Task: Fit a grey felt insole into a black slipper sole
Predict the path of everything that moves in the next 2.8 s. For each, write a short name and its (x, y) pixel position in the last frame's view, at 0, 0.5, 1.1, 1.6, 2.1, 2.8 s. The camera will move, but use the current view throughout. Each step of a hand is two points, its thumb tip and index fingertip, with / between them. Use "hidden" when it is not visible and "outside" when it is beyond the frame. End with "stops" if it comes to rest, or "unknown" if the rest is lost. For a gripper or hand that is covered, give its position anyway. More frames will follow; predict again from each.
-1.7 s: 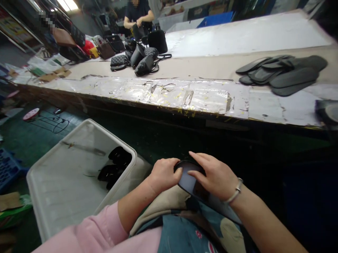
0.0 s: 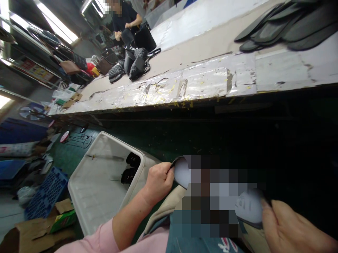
black slipper sole with white inner form: (218, 191) (220, 190) (212, 185) stops

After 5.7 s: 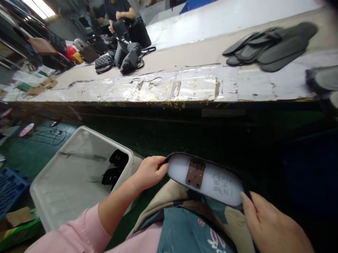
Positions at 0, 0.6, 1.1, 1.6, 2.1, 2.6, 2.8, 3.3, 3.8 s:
left hand: (168, 164)/(167, 169) (182, 154)/(186, 154) (182, 154)/(185, 152) (175, 153)/(180, 153) (175, 185)/(179, 182) (171, 181)/(175, 176) (171, 179)/(175, 178) (173, 178)/(174, 182) (171, 166)/(169, 164)
right hand: (242, 197)/(242, 194) (238, 174)/(232, 169) (238, 174)/(234, 169) (217, 162)/(212, 161) (211, 200)/(205, 197) (215, 200)/(205, 198) (214, 200)/(205, 198) (209, 198)/(202, 197) (242, 197)/(252, 198)

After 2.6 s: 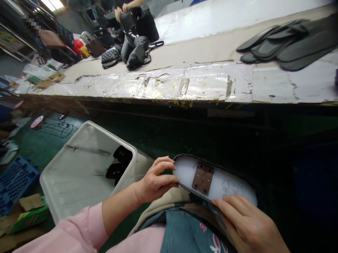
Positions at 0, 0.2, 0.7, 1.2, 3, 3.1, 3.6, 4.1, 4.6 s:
black slipper sole with white inner form: (214, 183) (213, 182) (213, 182) (215, 186) (223, 167) (217, 173) (216, 182) (220, 182) (219, 197)
left hand: (177, 185)/(181, 179) (176, 182)/(180, 181) (178, 182)/(179, 185) (176, 169)/(174, 165) unknown
right hand: (223, 209)/(212, 205) (223, 209)/(213, 206) (217, 206)/(210, 205) (251, 207)/(262, 209) (252, 180)/(261, 176) (251, 181)/(258, 176) (253, 186)/(259, 181) (255, 190)/(262, 190) (259, 203)/(265, 203)

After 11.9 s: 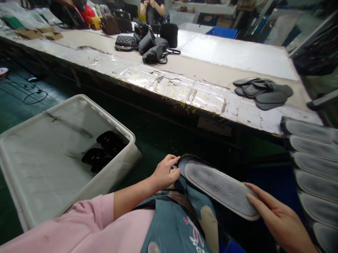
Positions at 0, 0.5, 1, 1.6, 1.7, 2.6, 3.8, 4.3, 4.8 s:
black slipper sole with white inner form: (206, 183) (206, 179) (209, 183) (207, 179) (207, 179) (207, 178) (203, 172) (212, 178) (212, 179)
grey felt insole: (222, 188) (220, 183) (224, 185) (211, 182) (211, 182) (209, 179) (203, 174) (216, 180) (215, 180)
left hand: (179, 170)/(184, 159) (178, 170)/(184, 158) (178, 175)/(183, 158) (179, 173)/(182, 156) (181, 173)/(183, 158) (200, 159)/(208, 161) (235, 203)/(249, 187) (239, 212)/(261, 199) (232, 207)/(253, 196)
right hand: (249, 197)/(244, 185) (245, 183)/(242, 176) (251, 181)/(245, 177) (242, 184)/(237, 178) (241, 184)/(238, 178) (238, 185)/(236, 183) (251, 188)/(257, 176) (254, 197)/(256, 180) (234, 192)/(240, 174)

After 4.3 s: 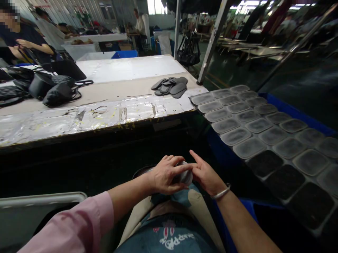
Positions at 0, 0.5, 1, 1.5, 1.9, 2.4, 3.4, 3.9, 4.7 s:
left hand: (187, 189)/(194, 166) (184, 188)/(191, 167) (183, 191)/(186, 175) (184, 187)/(182, 172) (185, 183)/(185, 172) (184, 185)/(185, 176) (177, 184)/(178, 182) (171, 167)/(175, 162) (171, 160)/(171, 161)
right hand: (190, 168)/(191, 152) (186, 171)/(183, 155) (185, 162)/(185, 168) (184, 163)/(184, 167) (192, 179)/(188, 167) (192, 181)/(189, 167) (187, 163)/(185, 165) (188, 162)/(187, 164) (186, 166)/(185, 164)

